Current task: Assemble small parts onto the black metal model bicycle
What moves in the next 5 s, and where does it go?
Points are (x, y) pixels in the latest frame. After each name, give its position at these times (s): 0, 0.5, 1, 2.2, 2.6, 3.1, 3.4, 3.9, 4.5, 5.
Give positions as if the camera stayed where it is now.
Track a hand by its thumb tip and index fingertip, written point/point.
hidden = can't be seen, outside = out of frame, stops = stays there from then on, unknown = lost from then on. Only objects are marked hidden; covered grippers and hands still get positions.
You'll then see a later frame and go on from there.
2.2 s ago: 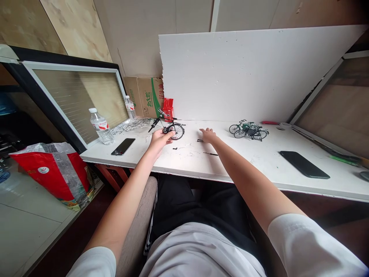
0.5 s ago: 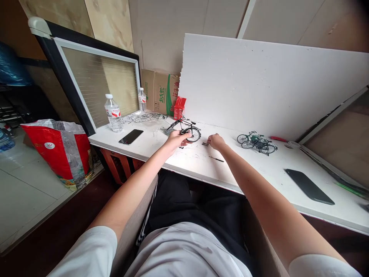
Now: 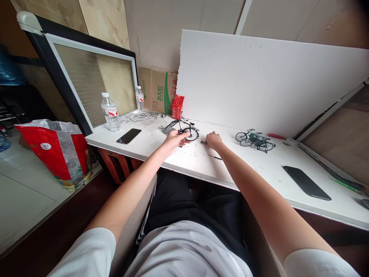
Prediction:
black metal model bicycle: (182, 129) (185, 136) (189, 139) (194, 143) stops
small black bicycle part: hidden hidden (206, 143) (202, 152) (202, 152) (202, 151) (204, 152) (202, 153) (207, 164) (203, 153)
left hand: (192, 133)/(188, 134) (193, 140)/(190, 140) (198, 150)/(193, 146) (200, 155)/(194, 151) stops
right hand: (208, 141)/(207, 142) (209, 133)/(205, 134) (207, 145)/(206, 148) (201, 152)/(201, 156) (201, 151)/(201, 155) (204, 149)/(201, 155) (207, 148)/(200, 152) (201, 154)/(200, 158) (199, 169)/(198, 169) (204, 157)/(202, 159)

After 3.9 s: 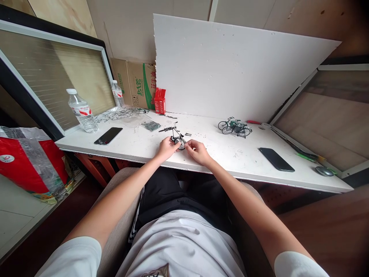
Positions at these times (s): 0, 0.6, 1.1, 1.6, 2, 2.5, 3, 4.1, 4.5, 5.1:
black metal model bicycle: (175, 135) (176, 136) (176, 136) (180, 137) (181, 137) (181, 137) (180, 137) (181, 138) (179, 143) (177, 144)
small black bicycle part: (186, 144) (192, 154) (187, 144) (187, 144) (188, 144) (187, 144) (186, 144) hidden hidden hidden
left hand: (182, 143)/(177, 142) (183, 143)/(178, 143) (184, 144)/(178, 143) (185, 148)/(179, 146) (185, 148)/(180, 146) (184, 147)/(179, 146) (184, 147)/(179, 146) (184, 145)/(181, 148) (180, 145)/(172, 152) (123, 130)/(115, 126)
right hand: (185, 146)/(185, 149) (184, 160)/(184, 160) (188, 148)/(187, 150) stops

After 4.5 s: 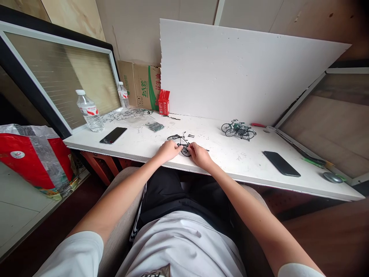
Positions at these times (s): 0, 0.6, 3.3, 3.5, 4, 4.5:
left hand: (183, 146)/(174, 153) (127, 130)/(120, 126) (110, 130)/(106, 129) (109, 126)/(107, 131) (173, 151)/(167, 153) (187, 153)/(181, 155)

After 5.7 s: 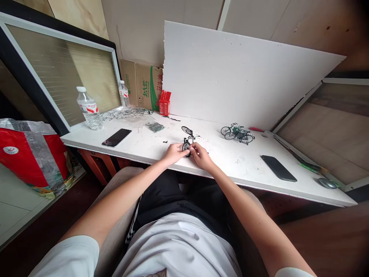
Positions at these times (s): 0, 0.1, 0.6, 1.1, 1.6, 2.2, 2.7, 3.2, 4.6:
black metal model bicycle: (188, 140) (188, 140) (188, 140) (187, 140) (184, 141) (183, 142) stops
left hand: (192, 152)/(190, 147) (191, 152)/(189, 148) (189, 152)/(188, 148) (189, 150)/(187, 147) (189, 151)/(185, 146) stops

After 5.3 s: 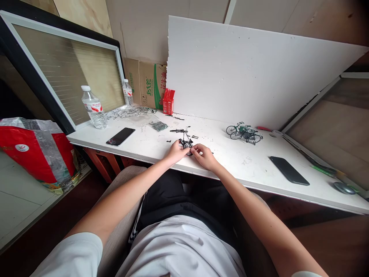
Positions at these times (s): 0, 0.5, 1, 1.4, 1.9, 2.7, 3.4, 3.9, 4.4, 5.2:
black metal model bicycle: (184, 140) (180, 137) (177, 137) (178, 137) (178, 140) (178, 140) (178, 140) (178, 139) stops
small thin black screwdriver: (179, 119) (179, 119) (179, 119) (178, 117) (177, 118) (180, 120) (179, 120) (178, 120) (181, 119) (187, 119)
left hand: (189, 148)/(186, 143) (185, 144)/(183, 140) (184, 143)/(179, 140) stops
right hand: (191, 148)/(191, 152) (193, 126)/(194, 130) (187, 122)/(185, 122) (181, 119)/(179, 117) (181, 118)/(178, 121) (184, 120)/(185, 120) (182, 120)/(179, 119) (181, 119)/(179, 121) (184, 119)/(183, 121) (193, 119)/(192, 119)

